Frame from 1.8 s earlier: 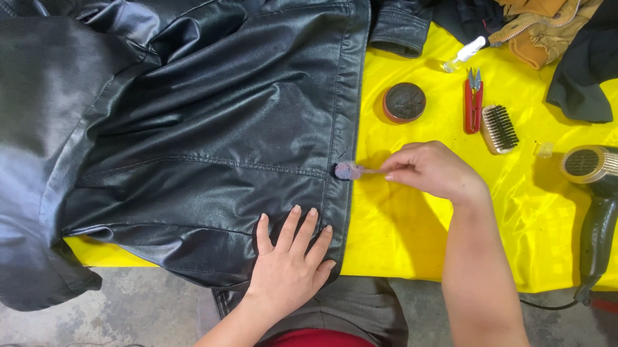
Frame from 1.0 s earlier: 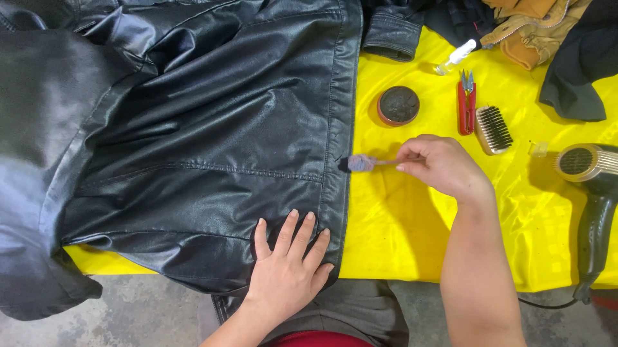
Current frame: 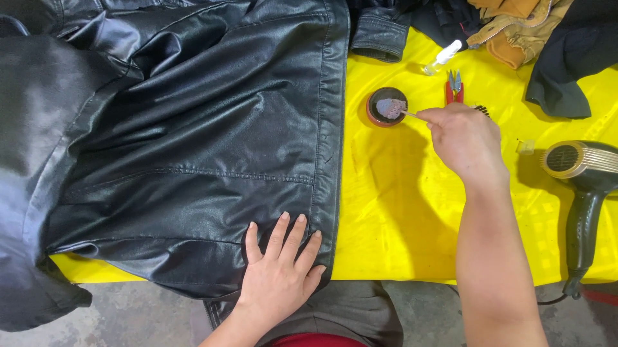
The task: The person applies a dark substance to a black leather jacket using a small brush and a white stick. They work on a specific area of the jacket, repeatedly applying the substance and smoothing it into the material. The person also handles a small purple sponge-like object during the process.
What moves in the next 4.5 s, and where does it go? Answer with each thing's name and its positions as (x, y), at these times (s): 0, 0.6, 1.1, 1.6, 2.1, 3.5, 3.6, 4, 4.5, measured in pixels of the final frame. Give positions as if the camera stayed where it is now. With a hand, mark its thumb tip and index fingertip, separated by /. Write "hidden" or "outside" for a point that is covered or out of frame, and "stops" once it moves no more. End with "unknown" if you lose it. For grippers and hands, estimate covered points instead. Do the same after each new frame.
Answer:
small wooden-handled brush with purple head: (414, 115) (371, 139) (364, 164) (368, 175) (350, 160) (346, 162) (347, 144) (366, 176) (360, 178)
right hand: (436, 121)/(419, 117) (388, 144)/(379, 136) (381, 167)/(370, 160) (382, 178)/(375, 175) (362, 167)/(356, 163) (358, 168)/(350, 160) (358, 151)/(352, 142) (380, 179)/(374, 172) (371, 181)/(368, 176)

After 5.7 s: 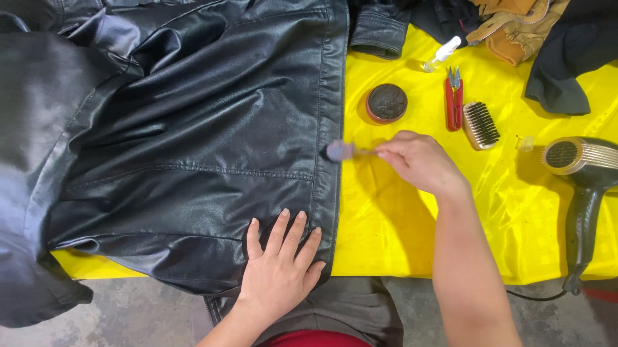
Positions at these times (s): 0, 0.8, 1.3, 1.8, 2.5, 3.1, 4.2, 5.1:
small wooden-handled brush with purple head: (367, 151) (416, 105) (355, 171) (367, 177) (392, 138) (432, 135) stops
black leather jacket: (176, 147) (176, 147) (176, 147) (176, 147) (176, 147) (176, 147) (181, 112) (182, 120)
left hand: (321, 263)/(318, 233) (321, 263)/(318, 232) (321, 263)/(318, 233) (320, 263)/(318, 232) (323, 272)/(321, 242) (308, 246)/(311, 207) (318, 37)/outside (332, 116)/(329, 80)
right hand: (381, 154)/(374, 152) (434, 112)/(423, 105) (373, 173)/(359, 169) (385, 179)/(374, 174) (405, 148)/(398, 140) (378, 190)/(378, 166) (325, 250)/(306, 198) (312, 302)/(296, 295)

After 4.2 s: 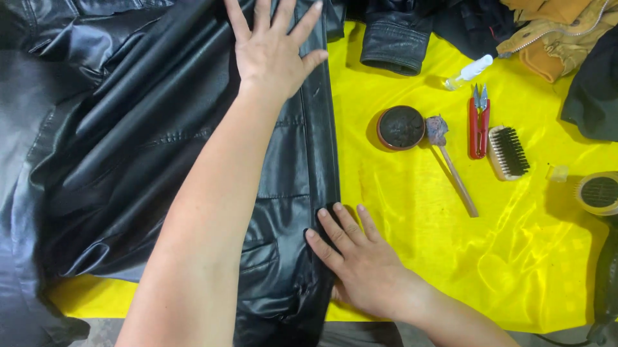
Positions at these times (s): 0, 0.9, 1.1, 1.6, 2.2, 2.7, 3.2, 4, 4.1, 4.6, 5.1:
small wooden-handled brush with purple head: (452, 168) (452, 168) (452, 168) (452, 168) (452, 168) (452, 168) (457, 153) (357, 153) (351, 181) (351, 192) (352, 184)
black leather jacket: (164, 145) (164, 157) (170, 158) (168, 154) (172, 155) (174, 163) stops
left hand: (323, 50)/outside (337, 142)/(335, 99) (338, 142)/(335, 101) (345, 143)/(345, 100) (360, 142)/(350, 95) (324, 226)/(330, 179) (313, 329)/(316, 264) (325, 272)/(320, 231) stops
right hand: (326, 289)/(306, 234) outside/(292, 343) outside outside/(267, 277) (286, 288)/(284, 223) (429, 191)/(443, 165) (473, 174)/(471, 161) (378, 159)/(370, 149) (373, 184)/(357, 175) (369, 192)/(357, 188) (372, 184)/(360, 177)

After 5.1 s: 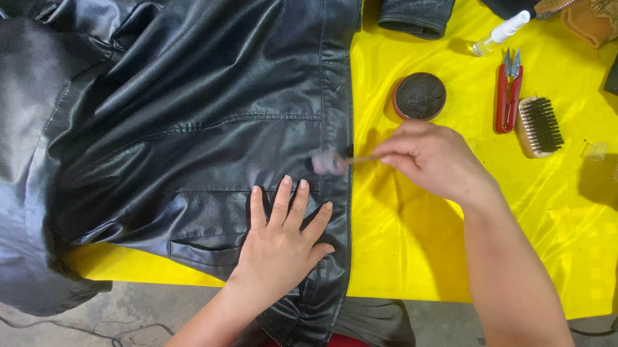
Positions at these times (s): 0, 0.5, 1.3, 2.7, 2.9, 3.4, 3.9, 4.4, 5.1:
small wooden-handled brush with purple head: (364, 159) (362, 150) (361, 130) (367, 121) (366, 151) (380, 140) (382, 147) (382, 149) (397, 130)
right hand: (385, 160)/(373, 152) (380, 152)/(368, 143) (381, 137)/(370, 127) (383, 130)/(380, 125) (383, 153)/(375, 145) (398, 144)/(392, 139) (401, 151)/(396, 147) (401, 153)/(409, 155) (416, 137)/(413, 130)

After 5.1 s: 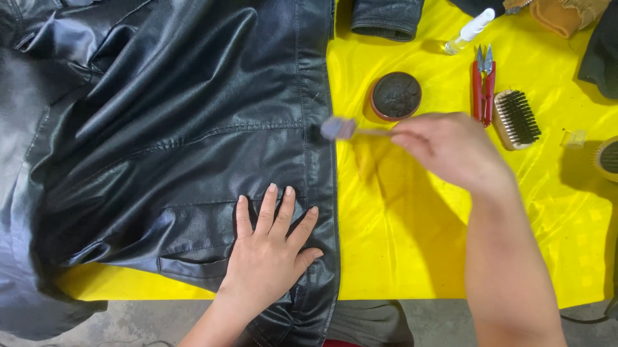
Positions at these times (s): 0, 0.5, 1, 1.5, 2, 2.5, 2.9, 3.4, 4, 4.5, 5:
small wooden-handled brush with purple head: (377, 132) (438, 99) (375, 133) (370, 120) (364, 147) (431, 105) (345, 120) (351, 135) (348, 160) (343, 141) (344, 144)
left hand: (321, 252)/(315, 211) (321, 250)/(314, 211) (321, 251)/(314, 211) (321, 251)/(314, 211) (321, 250)/(314, 211) (321, 251)/(312, 207) (268, 143)/(277, 120) (288, 123)/(293, 102) stops
right hand: (396, 138)/(394, 130) (460, 109)/(455, 102) (400, 136)/(387, 129) (395, 127)/(384, 120) (389, 154)/(372, 143) (452, 113)/(445, 106) (367, 126)/(356, 117) (375, 141)/(364, 132) (368, 160)/(355, 154) (363, 142)/(360, 139) (362, 146)/(357, 142)

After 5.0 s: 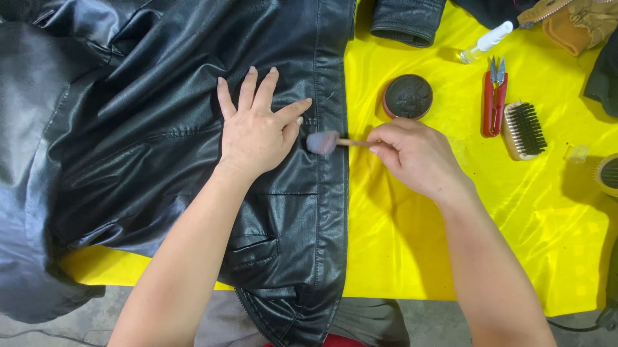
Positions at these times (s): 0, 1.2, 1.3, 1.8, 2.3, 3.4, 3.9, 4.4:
small wooden-handled brush with purple head: (357, 144) (357, 136) (357, 144) (356, 155) (354, 154) (353, 161) (354, 165) (384, 165)
left hand: (300, 117)/(308, 101) (296, 119)/(301, 98) (296, 119)/(302, 98) (297, 118)/(301, 97) (297, 119)/(300, 98) (297, 119)/(300, 98) (296, 119)/(300, 98) (331, 202)/(329, 178)
right hand: (375, 147)/(370, 143) (369, 146)/(366, 142) (371, 148)/(369, 147) (371, 154)/(369, 159) (367, 153)/(364, 155) (360, 165)/(363, 163) (362, 169)/(364, 166) (398, 165)/(392, 159)

